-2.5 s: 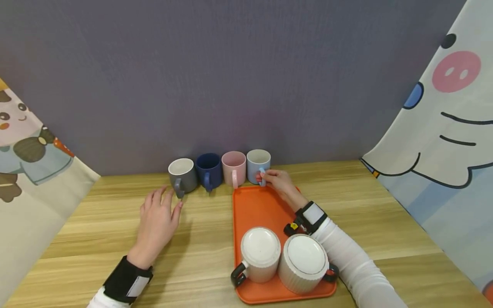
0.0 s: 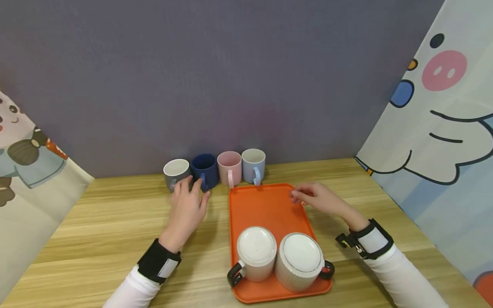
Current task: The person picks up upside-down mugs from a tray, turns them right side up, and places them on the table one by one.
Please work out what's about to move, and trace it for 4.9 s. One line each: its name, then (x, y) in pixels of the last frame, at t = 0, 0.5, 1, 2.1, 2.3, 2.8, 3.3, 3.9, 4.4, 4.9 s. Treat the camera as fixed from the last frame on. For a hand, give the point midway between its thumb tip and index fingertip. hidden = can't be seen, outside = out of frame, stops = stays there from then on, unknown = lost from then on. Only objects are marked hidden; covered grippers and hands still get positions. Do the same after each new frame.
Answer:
white ribbed mug with black handle: (299, 263) (299, 263) (299, 263) (299, 263) (299, 261) (297, 258) (297, 255) (300, 243) (295, 223) (281, 199)
left hand: (206, 187) (217, 187) (227, 187) (247, 192) (249, 195) (248, 196) (247, 194) (244, 191) (244, 187) (245, 183)
right hand: (294, 197) (310, 220) (333, 257) (331, 273) (330, 271) (328, 267) (330, 261) (336, 248) (328, 231) (313, 210)

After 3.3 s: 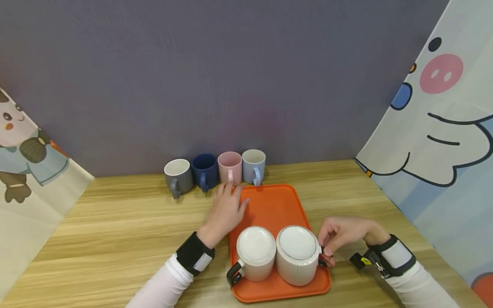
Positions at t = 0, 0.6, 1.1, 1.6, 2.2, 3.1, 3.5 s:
white ribbed mug with black handle: (297, 255) (301, 243) (296, 223) (282, 199) (271, 175) (256, 153) (255, 149)
left hand: (247, 194) (244, 191) (245, 187) (246, 182) (252, 199) (266, 188) (265, 181)
right hand: (331, 260) (337, 248) (329, 231) (314, 210) (303, 187) (284, 167) (281, 167)

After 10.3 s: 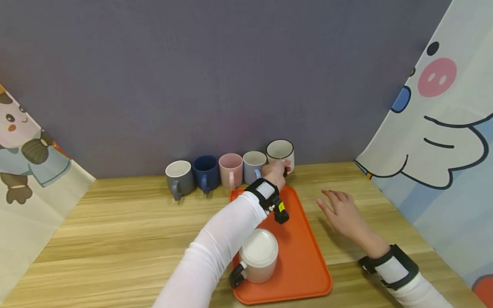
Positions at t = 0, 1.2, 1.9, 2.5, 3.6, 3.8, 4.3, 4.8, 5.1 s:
white ribbed mug with black handle: (280, 156) (279, 163) stops
left hand: (292, 161) (290, 171) (291, 169) (292, 164) (268, 160) (259, 167) (240, 189) (235, 211) (236, 226)
right hand: (324, 197) (331, 199) (331, 199) (329, 198) (311, 189) (307, 189) (300, 190) (291, 191) (286, 191)

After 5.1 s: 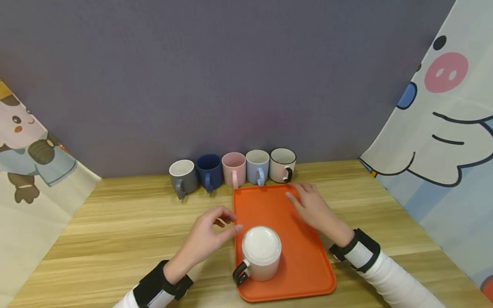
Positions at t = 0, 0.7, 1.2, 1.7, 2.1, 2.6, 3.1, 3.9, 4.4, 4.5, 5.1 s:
white ribbed mug with black handle and small logo: (262, 253) (262, 253) (262, 253) (261, 253) (262, 253) (259, 247) (254, 232) (244, 195) (246, 181) (246, 178) (253, 165)
left hand: (241, 226) (247, 264) (251, 277) (249, 279) (247, 275) (246, 266) (241, 245) (233, 210) (236, 195) (238, 193) (245, 180)
right hand: (290, 190) (286, 190) (279, 187) (276, 187) (275, 189) (278, 188) (279, 185) (280, 185) (273, 192) (272, 193) (264, 196)

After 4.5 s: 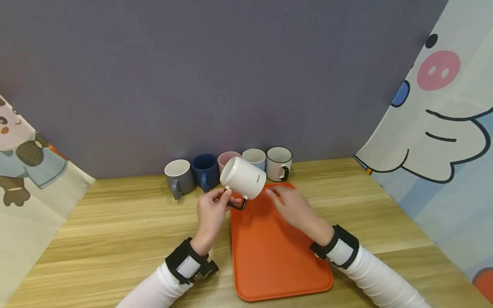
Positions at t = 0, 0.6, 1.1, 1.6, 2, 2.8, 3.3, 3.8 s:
white ribbed mug with black handle and small logo: (243, 178) (250, 164) (258, 156) (264, 152) (264, 152) (262, 153) (264, 155) (279, 148)
left hand: (235, 193) (242, 180) (251, 172) (255, 169) (255, 169) (258, 173) (263, 174) (253, 176)
right hand: (269, 192) (261, 195) (258, 186) (263, 176) (265, 175) (274, 176) (281, 173) (294, 163)

